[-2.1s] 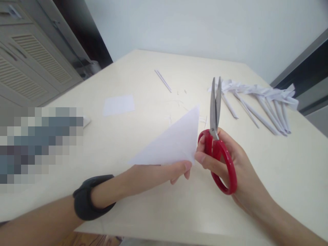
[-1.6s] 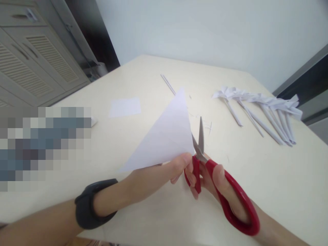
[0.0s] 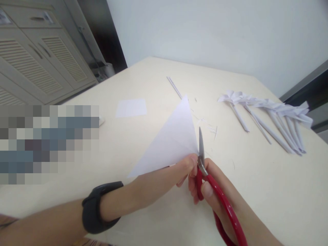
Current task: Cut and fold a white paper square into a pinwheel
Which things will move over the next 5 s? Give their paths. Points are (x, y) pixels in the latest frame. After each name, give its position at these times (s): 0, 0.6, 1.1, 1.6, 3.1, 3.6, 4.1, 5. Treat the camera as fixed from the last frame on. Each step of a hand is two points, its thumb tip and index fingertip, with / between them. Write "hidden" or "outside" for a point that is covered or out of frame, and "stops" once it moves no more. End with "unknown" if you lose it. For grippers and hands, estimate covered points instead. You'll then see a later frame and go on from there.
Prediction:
red-handled scissors: (208, 178) (207, 178) (207, 177) (238, 155) (234, 156) (247, 153) (249, 154) (254, 154)
creased white paper square: (172, 140) (172, 140) (172, 141) (181, 146) (192, 162) (195, 169) (194, 171) (201, 171)
left hand: (196, 162)/(187, 184) (194, 164)/(184, 181) (193, 158)/(186, 185) (198, 168)/(189, 194) (205, 157)/(197, 159) (208, 168)/(199, 168) (210, 165)/(200, 165) (213, 169)/(204, 172)
right hand: (200, 179)/(193, 182) (200, 180)/(197, 188) (197, 179)/(194, 186) (216, 163)/(224, 153) (217, 160)/(217, 168) (219, 160)/(226, 156) (220, 158)/(226, 158) (221, 162)/(234, 157)

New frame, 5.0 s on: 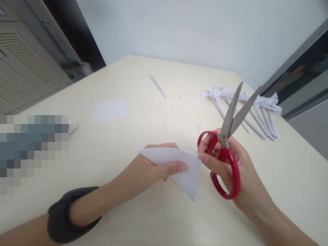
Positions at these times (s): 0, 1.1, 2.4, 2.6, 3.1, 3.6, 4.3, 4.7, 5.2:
red-handled scissors: (224, 145) (225, 144) (199, 159) (199, 158) (196, 139) (196, 146) stops
creased white paper square: (178, 167) (177, 166) (170, 150) (170, 151) (174, 157) (179, 170) (171, 190) (169, 181) (184, 151)
left hand: (190, 165)/(183, 168) (187, 162)/(185, 165) (177, 146)/(174, 151) (178, 147)/(175, 151) (182, 156)/(181, 159) (182, 164)/(187, 153) (183, 156)/(181, 158) (178, 144)/(177, 143) (184, 167)/(185, 136)
right hand: (197, 156)/(208, 150) (199, 158)/(208, 150) (188, 162)/(189, 168) (189, 163)/(191, 168) (199, 144)/(199, 136) (198, 141)/(193, 147) (184, 170)/(188, 171) (185, 171)/(190, 175) (195, 148)/(201, 158)

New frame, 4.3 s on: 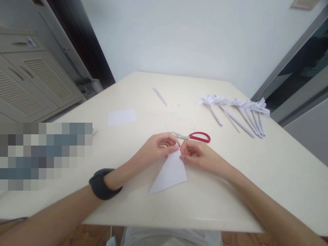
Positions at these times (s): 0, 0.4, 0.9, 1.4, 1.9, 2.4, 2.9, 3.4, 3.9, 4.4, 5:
creased white paper square: (172, 172) (170, 166) (181, 143) (181, 142) (174, 138) (170, 141) (171, 141) (171, 143) (174, 141) (175, 143) (178, 150)
left hand: (180, 147)/(179, 149) (176, 137)/(176, 138) (182, 155)/(182, 132) (185, 155)/(184, 134) (172, 134)/(178, 133) (175, 138)/(175, 132) (173, 141)/(174, 132) (174, 141)/(175, 131) (176, 139)/(177, 130) (178, 140)/(177, 130) (181, 146)/(181, 141)
right hand: (182, 158)/(185, 159) (182, 158)/(186, 161) (189, 140)/(194, 148) (186, 146)/(191, 151) (188, 153)/(191, 155) (191, 154)/(195, 157) (191, 141)/(195, 151) (191, 142)/(196, 149) (194, 136)/(197, 143) (193, 138)/(194, 142) (186, 149)/(180, 142)

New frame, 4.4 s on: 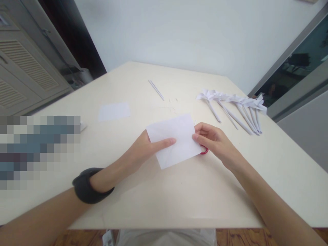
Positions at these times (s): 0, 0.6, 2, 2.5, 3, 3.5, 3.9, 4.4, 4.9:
creased white paper square: (174, 141) (178, 148) (181, 146) (180, 148) (180, 147) (180, 142) (171, 142) (172, 142) (178, 146)
left hand: (177, 138)/(176, 127) (181, 145)/(181, 139) (178, 142)/(183, 136) (182, 145)/(182, 137) (181, 142)/(182, 136) (182, 141)/(185, 147) (181, 145)/(185, 145) (186, 160)/(198, 142) (180, 162)/(196, 148)
right hand: (193, 136)/(194, 141) (187, 148)/(180, 139) (189, 142)/(182, 138) (188, 145)/(180, 137) (189, 143)/(183, 137) (191, 139)/(186, 137) (178, 157)/(172, 133) (171, 168)/(170, 131) (181, 149)/(180, 142)

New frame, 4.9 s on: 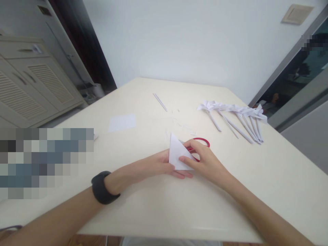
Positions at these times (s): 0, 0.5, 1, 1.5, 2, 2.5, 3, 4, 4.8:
creased white paper square: (179, 154) (186, 152) (188, 150) (189, 149) (190, 149) (190, 148) (188, 146) (189, 147) (190, 151)
left hand: (181, 169)/(195, 156) (186, 171)/(189, 153) (183, 162)/(184, 160) (181, 161)/(184, 163) (183, 157)/(183, 165) (182, 156)/(178, 163) (179, 153)/(176, 160) (179, 153)/(175, 160) (181, 158)/(176, 165)
right hand: (181, 157)/(181, 151) (185, 154)/(183, 154) (185, 154)/(184, 153) (185, 153)/(185, 153) (186, 152)/(185, 152) (186, 152)/(185, 151) (189, 146)/(197, 151) (192, 144)/(200, 151) (192, 144)/(199, 150)

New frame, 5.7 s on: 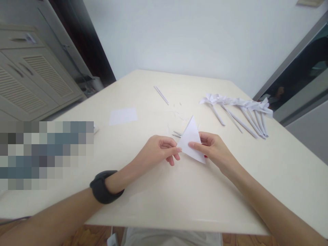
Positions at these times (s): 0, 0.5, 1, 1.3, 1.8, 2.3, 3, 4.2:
creased white paper square: (192, 141) (195, 144) (193, 141) (192, 137) (190, 137) (189, 134) (185, 131) (195, 148)
left hand: (183, 149)/(179, 156) (184, 152)/(180, 159) (183, 149)/(179, 156) (181, 146)/(177, 153) (180, 144)/(176, 152) (180, 143)/(176, 152) (179, 141)/(175, 152) (186, 155)/(178, 163)
right hand: (191, 143)/(192, 146) (186, 150)/(184, 147) (189, 144)/(188, 145) (198, 136)/(204, 144) (197, 136)/(198, 144) (197, 135)/(199, 145) (197, 135)/(204, 149) (198, 135)/(203, 148)

